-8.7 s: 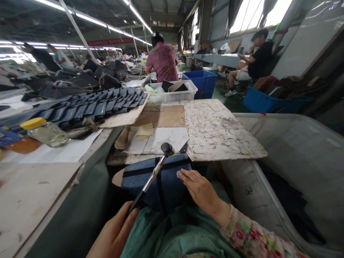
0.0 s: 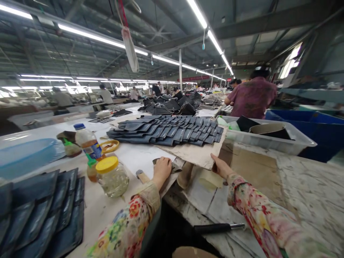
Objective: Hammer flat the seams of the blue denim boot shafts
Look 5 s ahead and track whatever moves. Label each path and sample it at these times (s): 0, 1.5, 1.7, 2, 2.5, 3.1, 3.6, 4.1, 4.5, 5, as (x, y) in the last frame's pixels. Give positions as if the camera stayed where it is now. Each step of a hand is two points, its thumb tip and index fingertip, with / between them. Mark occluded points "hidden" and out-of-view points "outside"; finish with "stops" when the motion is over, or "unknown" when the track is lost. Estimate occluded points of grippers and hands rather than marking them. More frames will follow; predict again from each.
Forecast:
large beige board: hidden (211, 170) (214, 173) (230, 185) (251, 206) (250, 211) (255, 219) stops
stack of blue boot shafts: (169, 130) (182, 138) (180, 138) (193, 142) (201, 149) (197, 149) (194, 151) stops
gray-brown fabric scrap: (172, 167) (176, 177) hidden hidden hidden hidden (173, 179) (140, 167) (139, 166) (139, 164)

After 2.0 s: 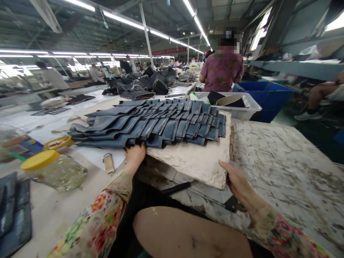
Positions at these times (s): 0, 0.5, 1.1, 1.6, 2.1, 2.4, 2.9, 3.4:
large beige board: (183, 155) (197, 167) (194, 172) (195, 176) stops
stack of blue boot shafts: (156, 123) (162, 128) (157, 129) (153, 131) stops
gray-brown fabric scrap: hidden hidden hidden (130, 161) (95, 157) (94, 156) (94, 154) (86, 157)
left hand: (143, 144)/(138, 148) (151, 151)/(146, 153) (139, 163)/(142, 156) (114, 168)/(121, 159) (105, 171)/(104, 164) (102, 171)/(104, 165) (98, 169)/(101, 161) (102, 170)/(108, 161)
right hand: (218, 162)/(214, 165) (236, 179)/(231, 179) (243, 186)/(240, 196) (225, 236)/(225, 239) (170, 206)/(168, 207) (126, 195)/(126, 193) (95, 174)/(101, 167) (160, 179)/(157, 180)

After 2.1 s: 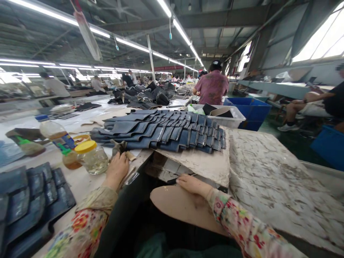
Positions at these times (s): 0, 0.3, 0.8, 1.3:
right hand: (178, 182)/(176, 185) (148, 172)/(146, 173) (121, 160)/(124, 156) (171, 162)/(169, 163)

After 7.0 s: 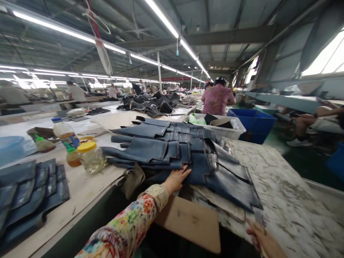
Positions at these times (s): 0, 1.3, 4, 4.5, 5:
blue boot shaft with black stripe: (231, 176) (231, 176) hidden hidden (170, 160)
stack of blue boot shafts: (172, 149) (162, 150) stops
gray-brown fabric scrap: (132, 181) (22, 108) hidden hidden hidden
small gray-tipped scraper: (259, 219) hidden (240, 190) (220, 173) (199, 154)
left hand: (182, 181)/(191, 169) (14, 133)/(14, 118) unknown

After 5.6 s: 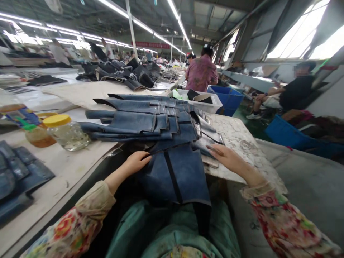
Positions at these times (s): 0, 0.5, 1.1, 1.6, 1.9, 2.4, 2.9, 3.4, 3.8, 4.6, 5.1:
blue boot shaft with black stripe: (175, 176) (177, 185) (167, 179) (167, 176) (166, 176) (167, 179) (167, 177) (168, 176) (169, 176) (165, 175) (172, 176)
small gray-tipped scraper: (212, 149) (201, 164) (207, 180) (208, 186) (209, 185) (209, 191) (209, 191) (210, 187) (212, 173) (193, 169) (181, 168)
left hand: (152, 158)/(152, 157) (163, 163)/(165, 155) (192, 176)/(196, 167) (193, 175)/(198, 168) (191, 176)/(197, 170) (189, 176)/(194, 169) (193, 173)/(196, 171) (197, 175)/(201, 171) (201, 178)/(205, 172) (187, 173)/(191, 169) (172, 176)/(175, 166)
right hand: (209, 154)/(205, 152) (203, 166)/(204, 170) (209, 182)/(205, 181) (208, 188)/(203, 179) (209, 186)/(204, 180) (211, 192)/(204, 180) (211, 191)/(204, 180) (210, 188)/(204, 183) (214, 179)/(212, 168) (198, 176)/(191, 170) (183, 174)/(180, 168)

